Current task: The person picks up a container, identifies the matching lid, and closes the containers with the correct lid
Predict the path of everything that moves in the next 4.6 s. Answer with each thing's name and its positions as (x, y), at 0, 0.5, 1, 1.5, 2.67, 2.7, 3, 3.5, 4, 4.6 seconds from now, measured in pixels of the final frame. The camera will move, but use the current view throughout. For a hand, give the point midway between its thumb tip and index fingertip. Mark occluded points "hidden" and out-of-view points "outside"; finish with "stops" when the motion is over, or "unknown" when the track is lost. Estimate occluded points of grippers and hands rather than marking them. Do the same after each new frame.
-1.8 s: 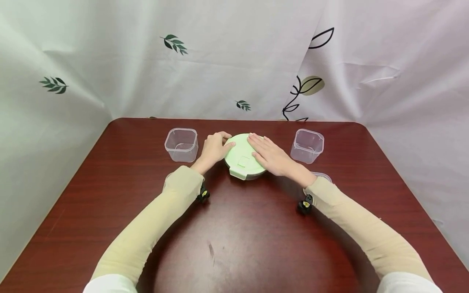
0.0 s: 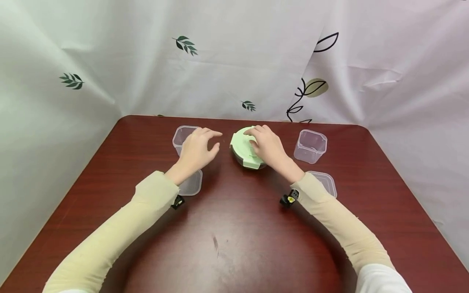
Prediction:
clear square plastic container: (188, 142) (188, 142) (188, 142) (189, 142) (189, 143) (189, 143) (190, 144) (190, 145) (191, 146) (195, 147)
clear square plastic lid: (186, 182) (186, 182) (186, 182) (186, 182) (186, 182) (186, 182) (188, 181) (192, 179) (197, 176) (200, 161)
left hand: (216, 139) (190, 134) (178, 132) (176, 137) (178, 142) (179, 142) (180, 144) (181, 146) stops
right hand: (245, 138) (216, 142) (196, 150) (190, 164) (185, 176) (185, 176) (187, 176) (189, 168) (194, 163) (200, 152)

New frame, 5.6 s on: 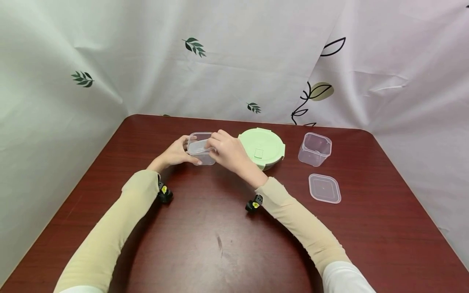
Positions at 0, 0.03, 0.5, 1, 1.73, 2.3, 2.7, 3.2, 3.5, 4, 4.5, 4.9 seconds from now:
right hand: (205, 148) (205, 148) (204, 154) (202, 154) (199, 152) (193, 141) (189, 142) stops

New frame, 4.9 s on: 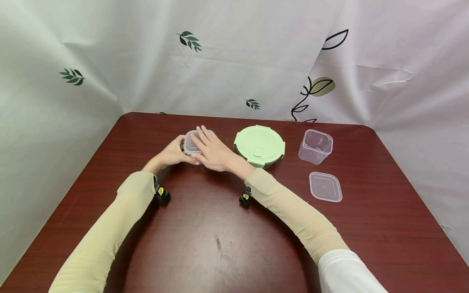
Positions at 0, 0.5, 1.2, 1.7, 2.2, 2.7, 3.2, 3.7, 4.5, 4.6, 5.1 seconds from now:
left hand: (190, 149) (190, 150) (196, 152) (196, 151) (189, 147) (183, 143) (206, 141) (237, 149) (286, 159) (291, 158) (304, 151)
right hand: (187, 144) (186, 144) (185, 145) (185, 145) (188, 149) (204, 148) (227, 152) (257, 151) (301, 158) (305, 157) (315, 150)

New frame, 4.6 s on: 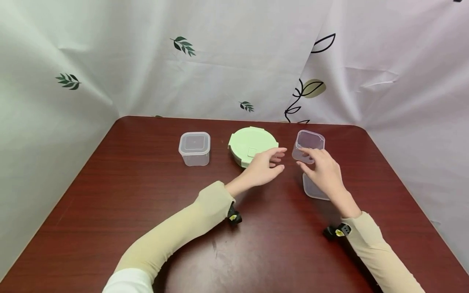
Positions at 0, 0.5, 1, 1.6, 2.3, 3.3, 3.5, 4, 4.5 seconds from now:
left hand: (283, 157) (296, 150) (299, 149) (299, 152) (296, 155) (302, 150) stops
right hand: (297, 156) (307, 149) (314, 145) (314, 147) (312, 153) (318, 175) (316, 178) (315, 181) (318, 181)

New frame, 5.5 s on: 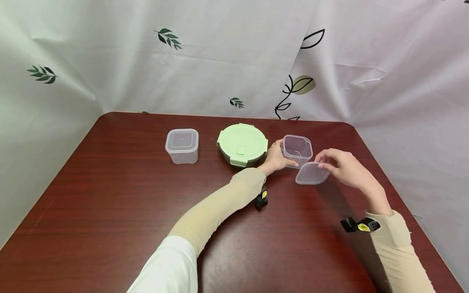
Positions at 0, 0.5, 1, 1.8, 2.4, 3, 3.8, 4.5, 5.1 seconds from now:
clear square plastic lid: (312, 173) (315, 156) (314, 145) (301, 151) (299, 146) stops
right hand: (318, 166) (324, 152) (323, 142) (305, 160) (303, 157) (296, 145) (289, 141) stops

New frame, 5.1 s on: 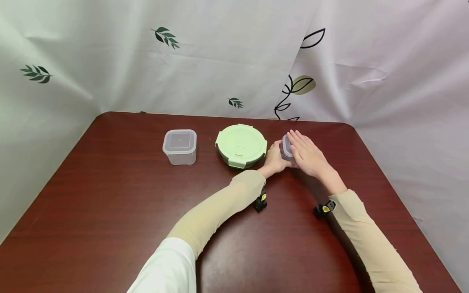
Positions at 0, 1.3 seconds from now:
left hand: (288, 151) (285, 163)

